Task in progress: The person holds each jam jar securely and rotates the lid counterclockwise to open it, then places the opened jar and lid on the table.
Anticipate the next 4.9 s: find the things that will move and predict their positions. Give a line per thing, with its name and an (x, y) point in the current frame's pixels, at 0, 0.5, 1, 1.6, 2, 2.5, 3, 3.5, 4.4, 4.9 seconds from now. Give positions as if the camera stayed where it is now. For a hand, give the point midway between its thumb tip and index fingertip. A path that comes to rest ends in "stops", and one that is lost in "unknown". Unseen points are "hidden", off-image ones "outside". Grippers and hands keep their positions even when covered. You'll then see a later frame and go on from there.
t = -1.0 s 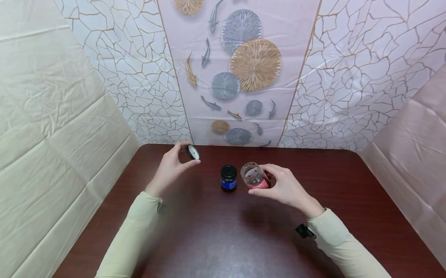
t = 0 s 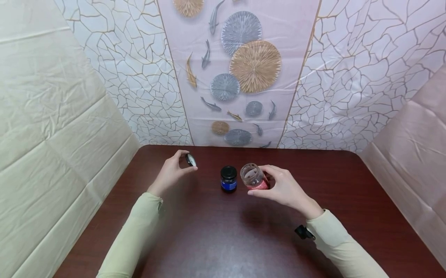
black jar lid with white inside: (191, 161) (194, 165) (196, 169) (199, 173) (199, 175) (199, 177) (198, 178) (196, 179) stops
left hand: (198, 160) (200, 165) (203, 169) (206, 173) (206, 175) (206, 176) (204, 177) (202, 180) stops

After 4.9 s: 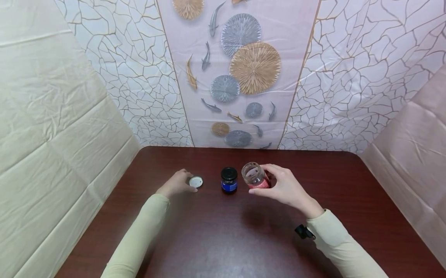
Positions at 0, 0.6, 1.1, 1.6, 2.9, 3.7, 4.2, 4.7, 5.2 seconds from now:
glass jam jar with red label: (256, 177) (257, 176) (262, 172) (267, 171) (279, 168) (283, 170) (285, 171) (286, 173) (287, 174)
right hand: (256, 181) (257, 178) (261, 176) (267, 173) (279, 172) (283, 173) (284, 174) (285, 176) (287, 178)

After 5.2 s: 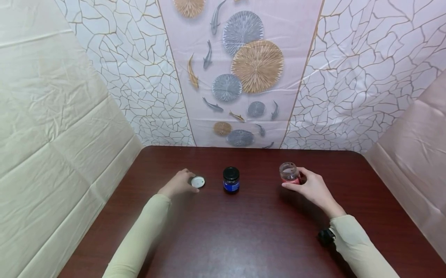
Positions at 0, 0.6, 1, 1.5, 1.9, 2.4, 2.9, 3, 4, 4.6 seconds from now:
glass jam jar with red label: (290, 175) (293, 177) (293, 178) (293, 179) (294, 180) (295, 181) (299, 182) stops
left hand: (203, 184) (203, 184) (202, 184) (202, 183) (203, 183) (202, 183) (203, 184) (203, 184) (203, 184) (203, 172)
right hand: (290, 178) (292, 179) (294, 179) (294, 180) (294, 181) (295, 182) (299, 183) (299, 183) (301, 182) (310, 171)

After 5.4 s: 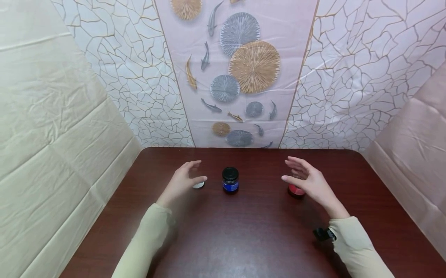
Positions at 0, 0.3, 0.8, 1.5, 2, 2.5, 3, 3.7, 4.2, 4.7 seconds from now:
dark jam jar with blue label: (230, 182) (230, 182) (230, 182) (230, 182) (230, 182) (230, 182) (230, 181) (232, 182) (241, 185) (251, 183)
black screw lid of blue-label jar: (230, 173) (230, 173) (230, 173) (230, 173) (230, 173) (231, 173) (230, 173) (232, 174) (241, 176) (250, 175)
left hand: (209, 168) (212, 170) (215, 172) (219, 174) (221, 175) (221, 175) (220, 176) (220, 175) (222, 176) (224, 178)
right hand: (288, 166) (274, 168) (259, 171) (246, 175) (238, 177) (233, 179) (231, 180) (232, 180) (242, 182) (253, 181)

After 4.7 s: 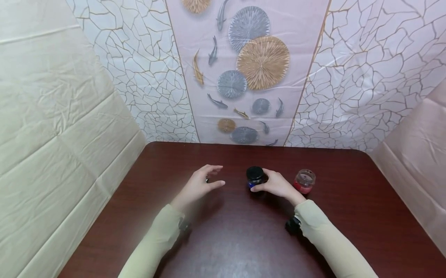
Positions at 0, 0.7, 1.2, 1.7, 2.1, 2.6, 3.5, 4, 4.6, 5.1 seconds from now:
dark jam jar with blue label: (255, 181) (262, 165) (262, 155) (264, 153) (262, 159) (259, 172) (251, 185) (251, 187) (251, 190) (251, 190)
black screw lid of blue-label jar: (254, 172) (261, 156) (261, 143) (263, 139) (261, 145) (254, 159) (243, 173) (243, 176) (242, 180) (241, 181)
left hand: (228, 174) (230, 175) (230, 174) (230, 175) (234, 173) (238, 170) (250, 174) (253, 176) (251, 183) (252, 184)
right hand: (257, 179) (263, 162) (264, 152) (263, 150) (261, 158) (257, 171) (249, 184) (248, 186) (247, 191) (245, 192)

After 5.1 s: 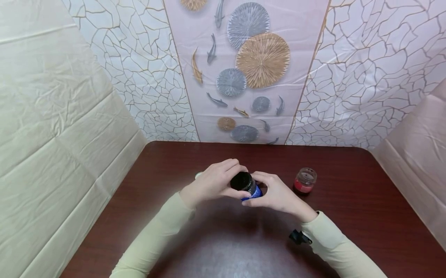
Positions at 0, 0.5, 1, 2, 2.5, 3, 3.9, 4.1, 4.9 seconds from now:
dark jam jar with blue label: (251, 191) (252, 188) (254, 185) (255, 186) (257, 185) (256, 182) (253, 178) (253, 177) (248, 186)
black screw lid of blue-label jar: (241, 181) (242, 181) (243, 178) (246, 180) (247, 179) (245, 175) (242, 170) (242, 169) (239, 180)
left hand: (252, 184) (253, 182) (255, 178) (256, 180) (256, 179) (256, 175) (253, 169) (253, 167) (257, 181)
right hand: (246, 192) (246, 190) (248, 185) (249, 185) (249, 184) (249, 180) (247, 173) (246, 172) (242, 187)

